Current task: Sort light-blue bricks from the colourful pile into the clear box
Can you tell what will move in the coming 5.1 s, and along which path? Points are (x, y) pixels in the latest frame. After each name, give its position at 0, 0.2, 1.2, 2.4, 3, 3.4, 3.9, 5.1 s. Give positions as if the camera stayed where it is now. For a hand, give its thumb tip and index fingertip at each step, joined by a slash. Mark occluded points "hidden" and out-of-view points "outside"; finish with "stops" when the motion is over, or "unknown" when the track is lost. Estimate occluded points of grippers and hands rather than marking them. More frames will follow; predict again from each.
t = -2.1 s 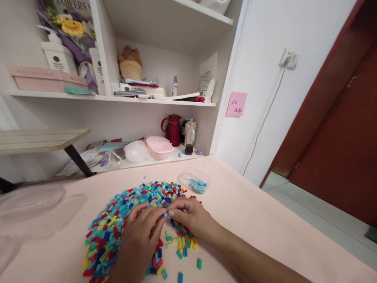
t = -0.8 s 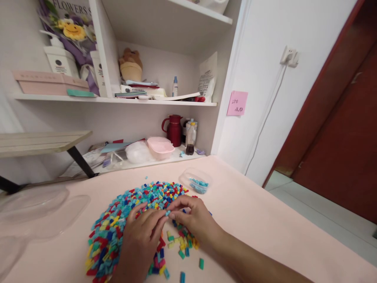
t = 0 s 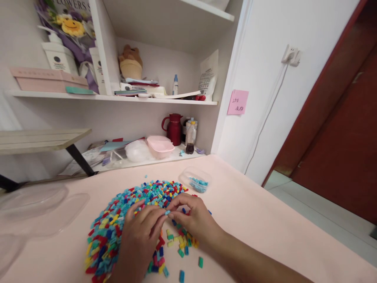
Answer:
left hand: (163, 217)/(167, 214) (162, 216)/(166, 214) (163, 215)/(165, 215) (136, 209)/(142, 204) (148, 211)/(151, 205) stops
right hand: (170, 215)/(167, 214) (169, 214)/(168, 214) (169, 216)/(167, 214) (203, 175)/(199, 173) (192, 191)/(188, 193) (190, 224)/(185, 225) (185, 227)/(182, 222) (184, 219)/(180, 222)

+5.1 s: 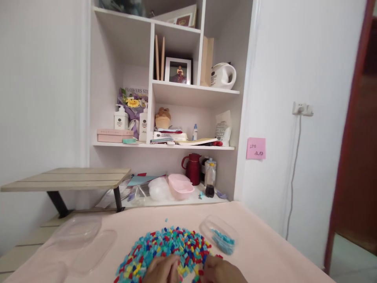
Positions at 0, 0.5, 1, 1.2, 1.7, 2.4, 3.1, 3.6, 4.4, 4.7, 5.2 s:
light-blue brick: hidden (199, 267) (195, 275) (198, 268) (192, 272) (215, 232) hidden hidden hidden hidden hidden
right hand: outside (199, 268)/(201, 269) (197, 273)/(195, 274) (199, 268)/(197, 269) (198, 268)/(193, 279) (215, 236)/(216, 240) (223, 234)/(215, 228) outside outside outside outside

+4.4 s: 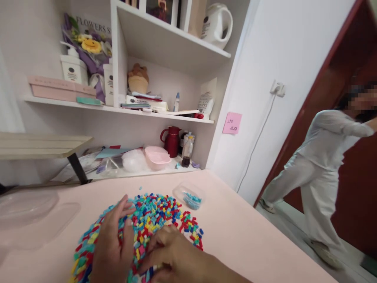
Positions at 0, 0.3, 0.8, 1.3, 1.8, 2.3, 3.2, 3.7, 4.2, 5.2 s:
light-blue brick: hidden hidden hidden hidden (154, 260) (157, 237) (162, 229) (162, 229) (164, 228) hidden
left hand: (129, 223)/(125, 199) (129, 219)/(122, 196) (131, 235)/(135, 212) (125, 225)/(131, 211) (130, 228)/(140, 219) (148, 235)/(154, 219) (149, 232)/(154, 215) (156, 240)/(160, 221) unknown
right hand: outside/(139, 277) (139, 273)/(142, 265) outside/(143, 280) outside/(145, 282) (153, 267)/(154, 264) (157, 242)/(161, 238) (162, 234)/(164, 230) (163, 230)/(164, 229) (165, 229)/(163, 229) (200, 190)/(199, 191)

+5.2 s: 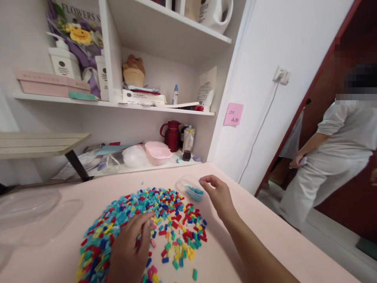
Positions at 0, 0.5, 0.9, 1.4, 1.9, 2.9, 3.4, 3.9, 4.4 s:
light-blue brick: hidden hidden hidden hidden hidden hidden hidden (172, 213) (166, 227)
left hand: (149, 224)/(153, 215) (149, 225)/(152, 216) (149, 224)/(153, 215) (149, 226)/(152, 216) (151, 227)/(154, 217) (154, 230)/(159, 219) (155, 230)/(160, 220) (159, 228)/(165, 213) (164, 231)/(166, 225)
right hand: (202, 181)/(201, 183) (203, 182)/(202, 184) (199, 184)/(197, 185) (185, 204)/(177, 202) (183, 216)/(174, 207) (180, 207)/(174, 207) (185, 213)/(177, 213) (173, 212)/(173, 215) (168, 221)/(166, 227)

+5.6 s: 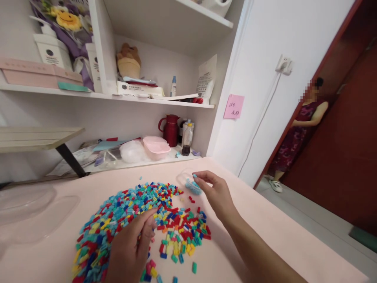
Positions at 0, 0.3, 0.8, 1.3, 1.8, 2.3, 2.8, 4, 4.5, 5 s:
light-blue brick: hidden hidden hidden hidden hidden (171, 211) (166, 220) hidden hidden hidden
left hand: (150, 225)/(154, 212) (150, 225)/(154, 213) (151, 226)/(154, 214) (154, 226)/(157, 213) (154, 226)/(158, 214) (156, 218)/(156, 202) (161, 225)/(162, 213) unknown
right hand: (195, 178)/(193, 178) (202, 175)/(199, 173) (191, 190)/(186, 191) (185, 211)/(179, 210) (189, 210)/(184, 211) (170, 211)/(171, 211) (166, 219)/(165, 222) unknown

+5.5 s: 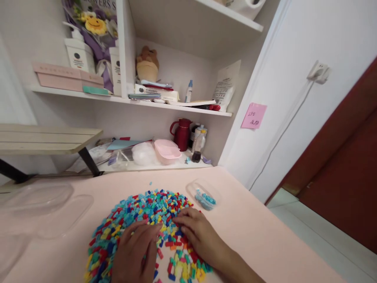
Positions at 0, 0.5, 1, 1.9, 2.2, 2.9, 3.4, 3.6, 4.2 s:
light-blue brick: hidden hidden (172, 240) (211, 193) hidden hidden hidden hidden hidden
left hand: (153, 238)/(162, 231) (155, 239)/(163, 230) (156, 236)/(164, 229) (158, 239)/(166, 229) (143, 238)/(152, 225) (117, 221)/(124, 215) (134, 230)/(145, 225) (135, 232)/(147, 228) (143, 238)/(155, 233)
right hand: (185, 227)/(173, 223) (181, 241)/(173, 235) (177, 244)/(170, 240) (213, 195)/(210, 193) (215, 194)/(210, 189) outside (178, 252)/(173, 245) outside (177, 260)/(170, 262)

